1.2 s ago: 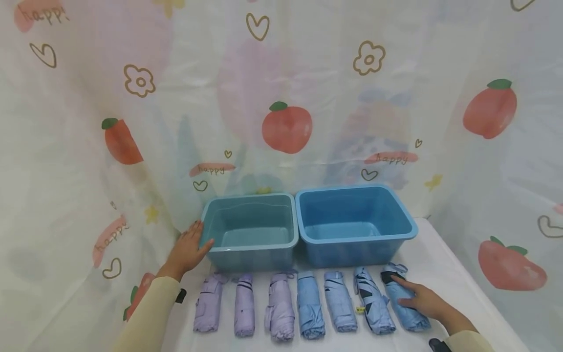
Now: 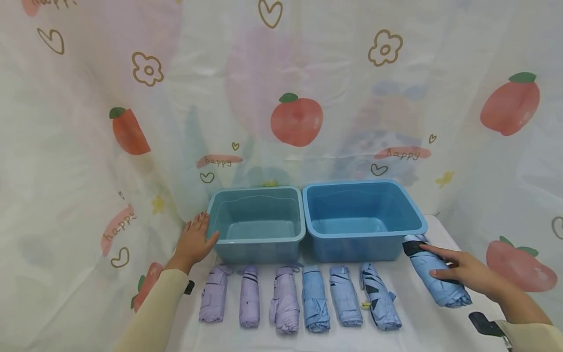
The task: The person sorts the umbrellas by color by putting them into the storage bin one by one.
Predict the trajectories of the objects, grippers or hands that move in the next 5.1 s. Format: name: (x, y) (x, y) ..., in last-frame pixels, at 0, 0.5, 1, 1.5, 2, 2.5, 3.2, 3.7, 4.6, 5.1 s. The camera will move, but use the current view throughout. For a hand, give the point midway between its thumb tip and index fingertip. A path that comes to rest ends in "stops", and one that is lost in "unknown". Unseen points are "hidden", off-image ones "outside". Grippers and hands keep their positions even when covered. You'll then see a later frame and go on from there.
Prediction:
blue folded umbrella with black band: (435, 274) (432, 263) (394, 216) (372, 208) (358, 221) (347, 228) (341, 228) (324, 228) stops
right hand: (433, 260) (431, 246) (396, 206) (374, 199) (361, 214) (355, 225) (344, 224) (329, 226) (336, 209) (372, 211)

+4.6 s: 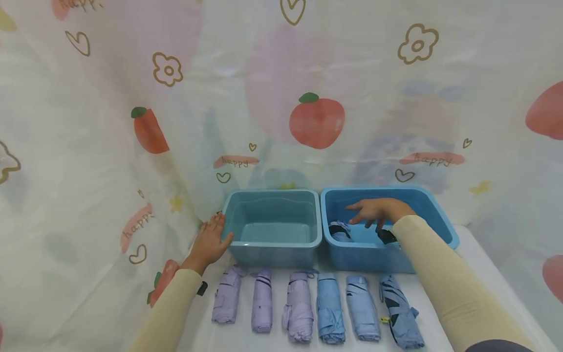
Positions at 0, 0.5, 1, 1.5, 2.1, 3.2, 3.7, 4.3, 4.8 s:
blue folded umbrella with black pattern: (400, 312) (400, 312) (400, 312) (400, 314) (396, 314) (435, 298) (434, 239) (402, 212) (396, 229)
right hand: (355, 216) (394, 222) (416, 265) (403, 294) (394, 297) (436, 280) (439, 227) (401, 201) (398, 223)

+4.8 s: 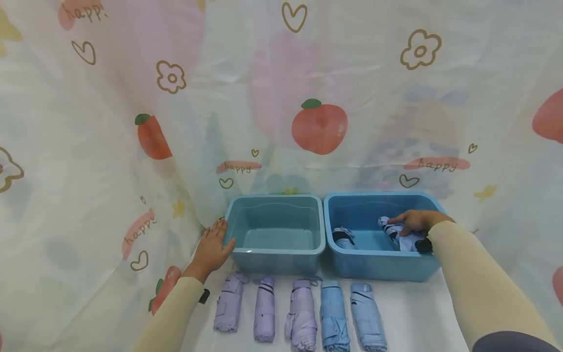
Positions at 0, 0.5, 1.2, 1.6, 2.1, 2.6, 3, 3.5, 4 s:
blue folded umbrella with black pattern: (400, 236) (386, 240) (379, 241) (362, 240) stops
right hand: (402, 229) (393, 239) (382, 240) (364, 239) (364, 238) (371, 215) (384, 211) (416, 243) (403, 291)

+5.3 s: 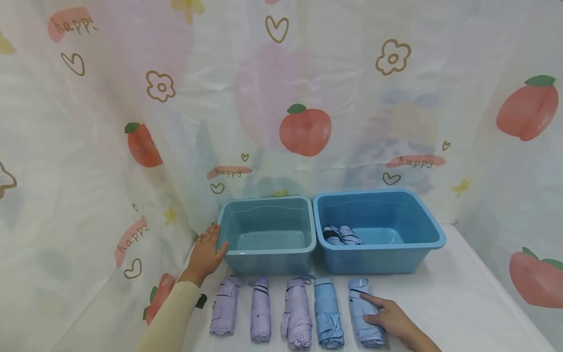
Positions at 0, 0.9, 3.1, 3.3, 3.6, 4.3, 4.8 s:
pale blue folded umbrella with thin stripes: (365, 313) (414, 284) (376, 237) (376, 236) (375, 235) (367, 237) (363, 237)
right hand: (370, 304) (421, 277) (389, 237) unknown

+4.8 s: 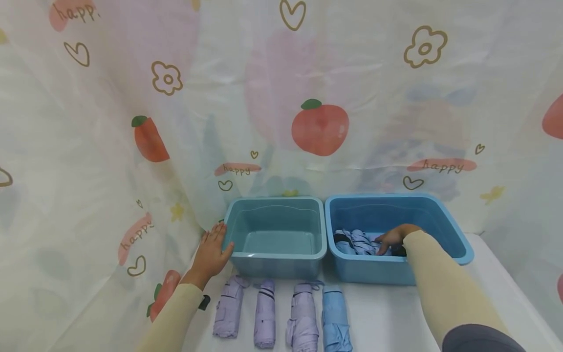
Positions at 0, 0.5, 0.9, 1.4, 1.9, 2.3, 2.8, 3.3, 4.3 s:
sky blue folded umbrella: (335, 320) (335, 320) (335, 320) (335, 320) (335, 320) (336, 322) (331, 322) (362, 325) (424, 265)
right hand: (386, 247) (390, 234) (398, 227) (406, 255) (377, 299) (352, 313) (337, 313) (368, 314) (433, 256)

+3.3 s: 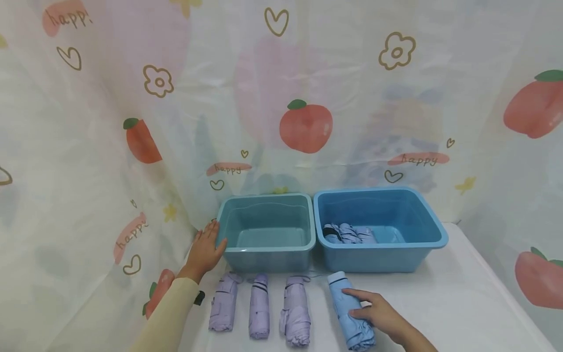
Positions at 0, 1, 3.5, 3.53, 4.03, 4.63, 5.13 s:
sky blue folded umbrella: (351, 312) (404, 251) hidden hidden (385, 234) stops
right hand: (354, 299) (410, 241) unknown

